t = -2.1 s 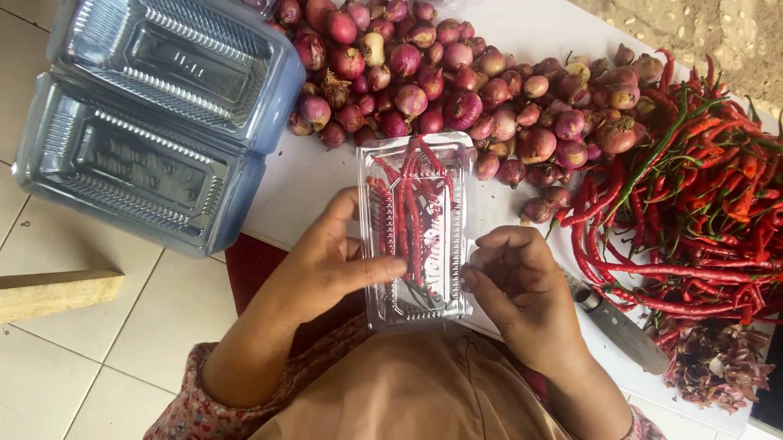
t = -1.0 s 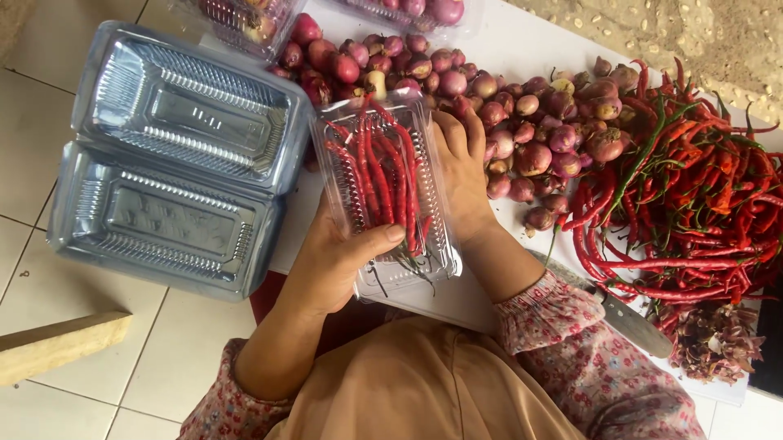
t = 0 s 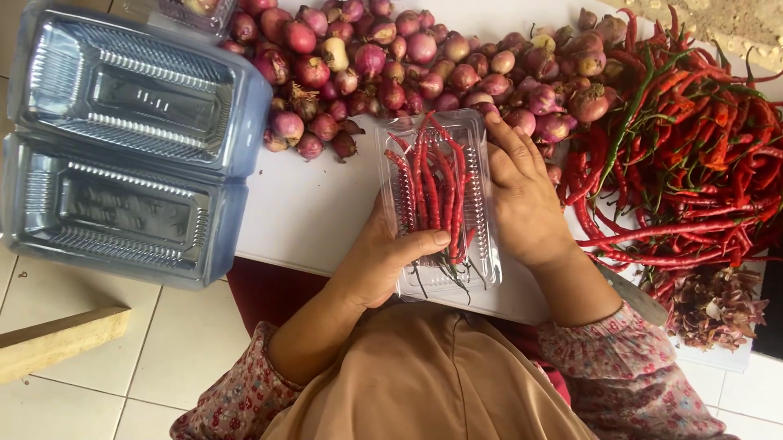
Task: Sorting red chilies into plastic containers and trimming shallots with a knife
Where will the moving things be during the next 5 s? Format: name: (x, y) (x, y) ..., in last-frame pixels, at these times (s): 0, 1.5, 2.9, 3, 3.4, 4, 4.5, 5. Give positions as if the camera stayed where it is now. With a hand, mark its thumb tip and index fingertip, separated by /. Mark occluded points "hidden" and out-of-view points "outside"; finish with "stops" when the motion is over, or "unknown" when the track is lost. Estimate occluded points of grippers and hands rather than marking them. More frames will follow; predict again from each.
clear plastic container of red chilies: (438, 199) (479, 195) (487, 195) (462, 189) (428, 173) (425, 174) (383, 197) (352, 183)
knife with dark handle: (626, 291) (661, 293) (708, 270) stops
heap of purple shallots: (428, 79) (456, 90) (470, 97) (451, 94) (434, 86) (439, 86) (456, 75) (452, 86)
left hand: (450, 234)/(429, 183) (481, 234)/(474, 198) (493, 234)/(493, 205) (468, 224)/(462, 192) (434, 208)/(433, 179) (429, 215)/(433, 180) (380, 246)/(381, 219) (350, 236)/(355, 192)
right hand: (473, 173)/(466, 154) (763, 305)/(771, 268) (546, 239)/(555, 220) (534, 227)/(538, 205) (491, 236)/(501, 211) (495, 232)/(506, 187) (416, 157)/(389, 129) (306, 158)/(311, 134)

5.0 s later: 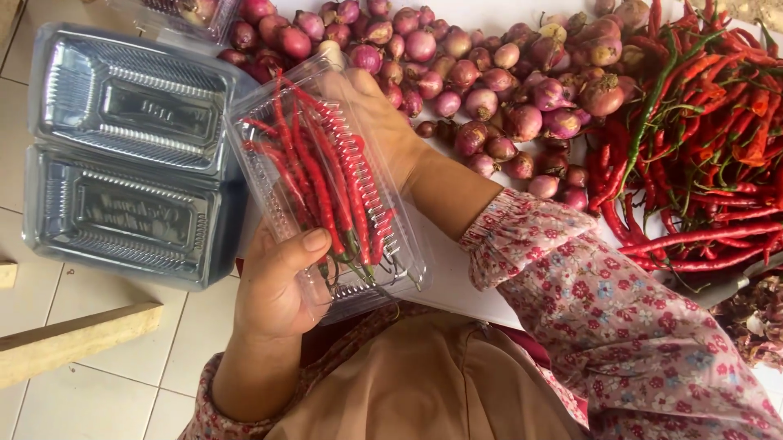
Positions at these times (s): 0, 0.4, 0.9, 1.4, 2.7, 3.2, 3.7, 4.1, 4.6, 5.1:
clear plastic container of red chilies: (328, 181) (321, 177) (330, 169) (356, 170) (343, 181) (339, 185) (339, 185) (337, 179) (339, 179) (408, 166)
pale yellow shallot: (329, 55) (329, 55) (329, 55) (329, 55) (329, 55) (322, 72) hidden hidden hidden (564, 167)
heap of purple shallots: (453, 79) (452, 79) (451, 82) (454, 79) (459, 69) (463, 66) (463, 68) (463, 69) (435, 105) (428, 70)
left hand: (325, 235)/(333, 190) (318, 227)/(323, 176) (330, 221)/(339, 173) (355, 206)/(364, 171) (357, 217)/(347, 183) (355, 219)/(350, 193) (349, 218)/(341, 183) (352, 212)/(347, 177) (351, 212)/(351, 181) (421, 209)/(407, 153)
right hand: (298, 157)/(303, 133) (298, 153)/(303, 126) (308, 191)/(295, 148) (433, 217)/(412, 196) (362, 106)/(318, 51) (343, 118)/(311, 56) (358, 111)/(343, 69) (365, 104)/(363, 89) (451, 101)/(456, 104) (558, 138)/(537, 115)

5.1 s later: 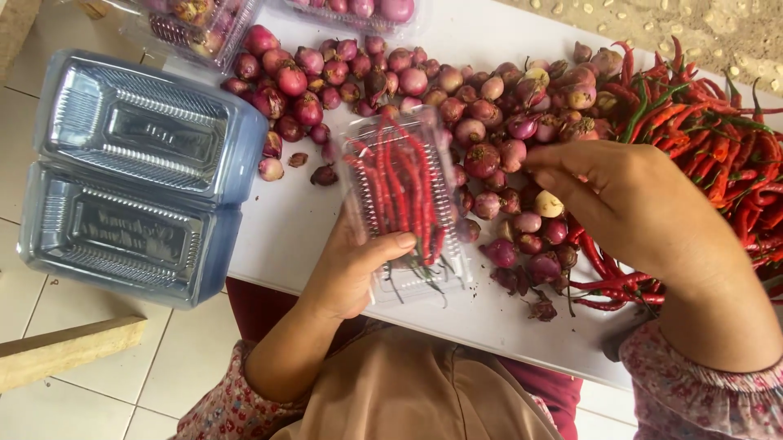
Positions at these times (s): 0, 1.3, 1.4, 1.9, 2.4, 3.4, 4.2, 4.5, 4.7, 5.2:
clear plastic container of red chilies: (401, 198) outside outside (578, 61) (571, 20) (515, 18) (505, 16) (501, 21) stops
heap of purple shallots: (459, 128) (459, 128) (459, 128) (459, 128) (459, 128) (435, 120) (436, 127) stops
left hand: (412, 239)/(400, 186) (490, 155)/(460, 88) (491, 127)/(456, 73) (529, 85)/(521, 89) (523, 2)/outside (580, 120)/(543, 63) (581, 119)/(535, 78) (577, 109)/(534, 72) (578, 114)/(533, 82) (580, 113)/(529, 91)
right hand: (540, 180)/(521, 157) outside outside/(543, 19) outside outside outside outside outside (561, 16)/outside (557, 27)/outside

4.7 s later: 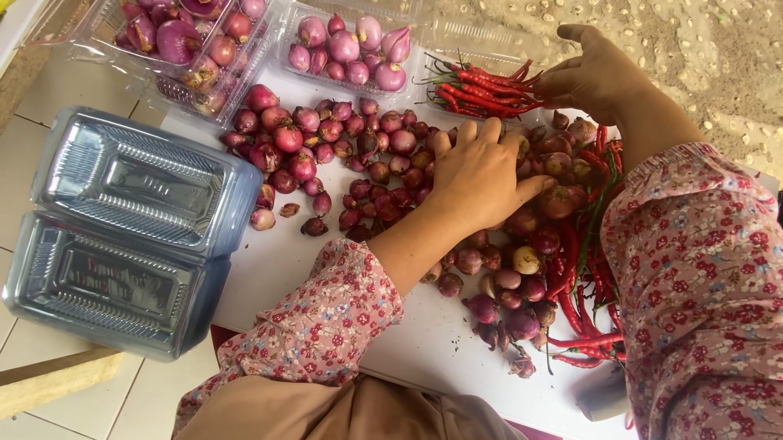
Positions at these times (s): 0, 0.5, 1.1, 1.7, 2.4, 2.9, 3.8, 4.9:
heap of purple shallots: (426, 186) (425, 185) (426, 185) (425, 185) (420, 186) (411, 191) (415, 184) (424, 192)
left hand: (552, 181)/(513, 146) (554, 180)/(509, 154) (549, 178)/(513, 146) (552, 181)/(506, 149) (541, 180)/(500, 137) (520, 184)/(483, 142) (374, 272)/(362, 228) (512, 209)/(489, 152)
right hand: (538, 88)/(560, 36) (535, 98)/(560, 31) (557, 118)/(588, 53) (556, 112)/(579, 49) (545, 88)/(571, 41) (558, 65)/(570, 52) (381, 228)/(378, 199) (583, 134)/(555, 133)

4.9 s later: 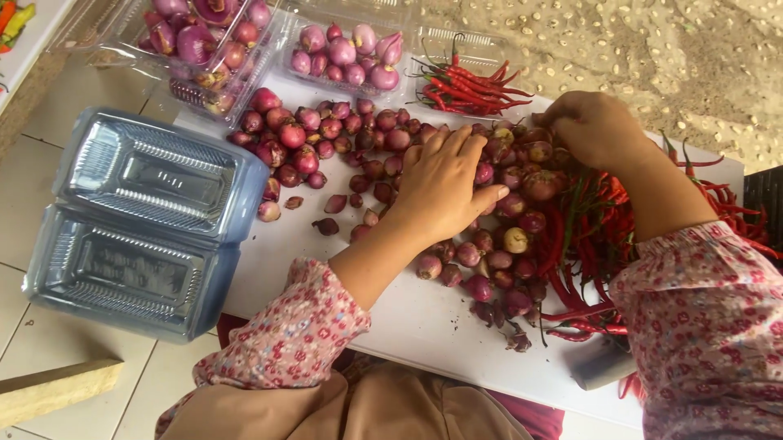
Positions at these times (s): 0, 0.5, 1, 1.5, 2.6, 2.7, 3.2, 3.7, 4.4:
left hand: (505, 190)/(481, 141) (510, 171)/(506, 139) (496, 177)/(495, 152) (511, 190)/(495, 175) (528, 178)/(513, 156) (523, 171)/(509, 141) (519, 170)/(498, 150) (520, 180)/(495, 166) (516, 188)/(490, 171)
right hand: (565, 123)/(539, 125) (532, 133)/(527, 126) (527, 141)/(524, 134) (524, 163)/(522, 153) (539, 127)/(534, 119) (538, 129)/(535, 119) (525, 137)/(502, 130) (513, 147)/(499, 138) (524, 147)/(504, 145)

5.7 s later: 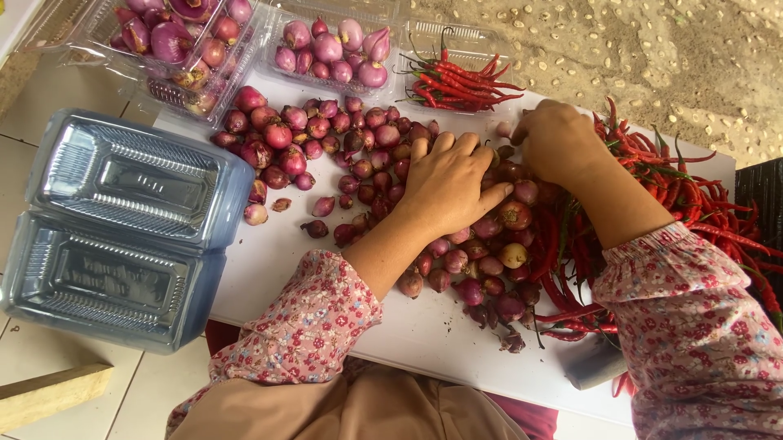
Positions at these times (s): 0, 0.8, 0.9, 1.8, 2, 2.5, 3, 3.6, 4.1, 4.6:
heap of purple shallots: (416, 193) (415, 194) (417, 196) (428, 215) (428, 215) (402, 201) (397, 180) (399, 185) (406, 188) (381, 209)
left hand: (508, 189)/(484, 169) (508, 190)/(482, 167) (508, 190)/(483, 166) (522, 199)/(490, 147) (439, 215)/(414, 166) (350, 265)/(306, 217) (310, 267)/(300, 252) (225, 246)/(201, 228) (235, 243)/(200, 209) (385, 282)/(303, 200)
right hand: (528, 135)/(518, 139) (512, 109)/(532, 75) (508, 123)/(527, 82) (519, 124)/(515, 112) (513, 175)/(500, 155) (301, 164)/(285, 148) (288, 175)/(272, 139) (262, 250)/(278, 169) (254, 221)/(272, 182) (399, 236)/(391, 206)

